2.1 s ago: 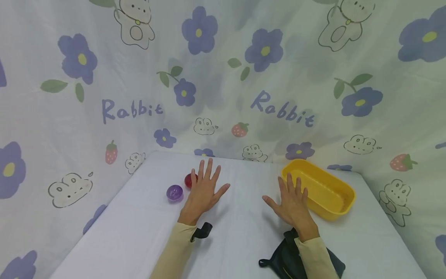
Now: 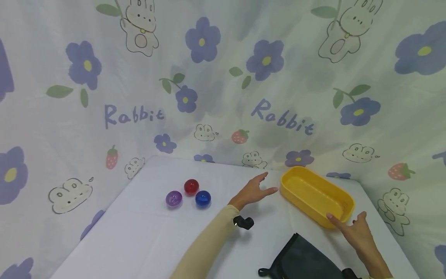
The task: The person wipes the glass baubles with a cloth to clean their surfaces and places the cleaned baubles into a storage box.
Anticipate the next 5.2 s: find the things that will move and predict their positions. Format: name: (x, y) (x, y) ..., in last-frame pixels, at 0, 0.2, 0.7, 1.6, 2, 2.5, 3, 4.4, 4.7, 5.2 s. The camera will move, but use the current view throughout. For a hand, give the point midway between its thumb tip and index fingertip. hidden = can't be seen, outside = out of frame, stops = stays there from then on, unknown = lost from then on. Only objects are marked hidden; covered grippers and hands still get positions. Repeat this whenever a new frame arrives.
yellow plastic storage box: (317, 196) (317, 196) (317, 197) (309, 194) (304, 193) (292, 191) (280, 189) (256, 186) (253, 185) (252, 187)
right hand: (343, 215) (337, 215) (327, 213) (321, 211) (316, 209) (306, 205) (294, 202) (270, 193) (267, 192) (266, 193)

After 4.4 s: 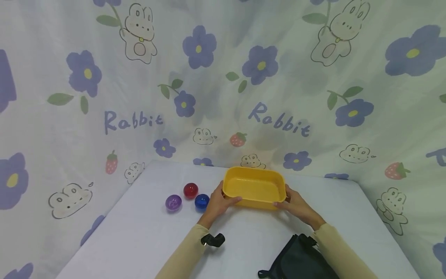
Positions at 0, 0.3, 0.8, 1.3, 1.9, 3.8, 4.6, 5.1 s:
dark gray cleaning cloth: (301, 266) (301, 266) (301, 266) (301, 266) (301, 266) hidden (307, 264) (309, 259)
left hand: (227, 189) (225, 190) (223, 191) (222, 193) (223, 191) (194, 189) (195, 201) (196, 201)
right hand: (268, 195) (265, 194) (264, 195) (273, 199) (309, 224) unknown

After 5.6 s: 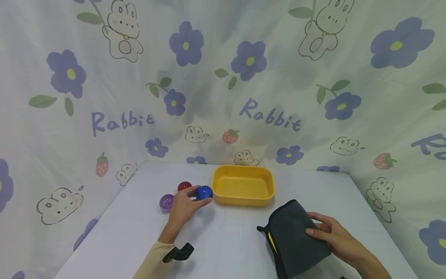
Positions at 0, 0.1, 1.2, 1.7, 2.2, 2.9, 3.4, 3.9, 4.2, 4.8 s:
blue glass bauble: (204, 194) (208, 192) (234, 187) (237, 188) (239, 188) (240, 186) (236, 185) (236, 186) (237, 189) (242, 192)
dark gray cleaning cloth: (295, 238) (293, 232) (264, 188) (252, 187) (249, 189) (250, 192) (248, 191) (247, 191) (248, 191) (251, 195)
left hand: (197, 193) (201, 191) (227, 184) (229, 186) (233, 188) (232, 185) (229, 184) (228, 185) (231, 189) (235, 192)
right hand: (297, 224) (295, 217) (267, 178) (246, 181) (242, 185) (244, 184) (242, 186) (240, 188) (240, 186) (244, 185)

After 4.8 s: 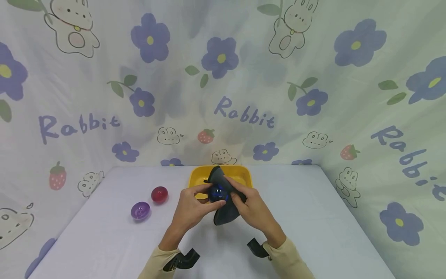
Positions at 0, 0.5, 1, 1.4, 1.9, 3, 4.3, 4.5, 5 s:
blue glass bauble: (218, 194) (218, 193) (215, 189) (214, 186) (212, 187) (220, 198) (210, 187) (211, 189) (217, 197)
dark gray cleaning cloth: (227, 197) (227, 200) (224, 200) (225, 199) (226, 196) (228, 199) (224, 198) (223, 196) (219, 191)
left hand: (211, 194) (211, 193) (207, 188) (206, 186) (205, 188) (214, 197) (204, 187) (204, 188) (212, 196)

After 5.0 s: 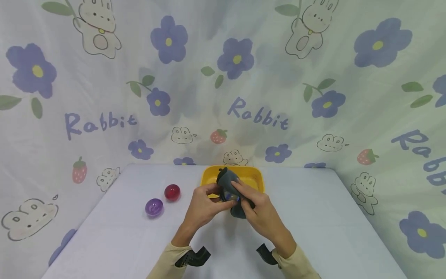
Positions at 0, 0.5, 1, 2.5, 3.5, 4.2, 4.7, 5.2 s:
blue glass bauble: (230, 197) (233, 198) (230, 192) (230, 196) (233, 192) (226, 187) (229, 193) (234, 198)
dark gray cleaning cloth: (233, 191) (240, 199) (239, 201) (234, 191) (241, 199) (239, 197) (236, 194) (239, 193)
left hand: (225, 195) (228, 197) (224, 191) (225, 195) (227, 192) (219, 186) (223, 192) (231, 198)

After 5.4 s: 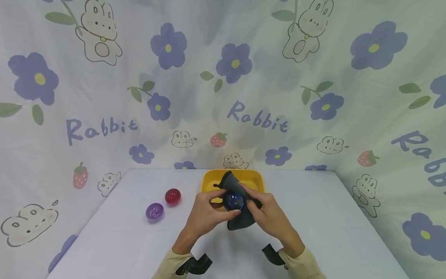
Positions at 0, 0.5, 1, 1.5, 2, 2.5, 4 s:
blue glass bauble: (233, 201) (232, 198) (225, 191) (224, 191) (231, 199) (235, 202) (227, 195)
left hand: (229, 201) (226, 197) (220, 189) (220, 192) (228, 201) (231, 202) (222, 195)

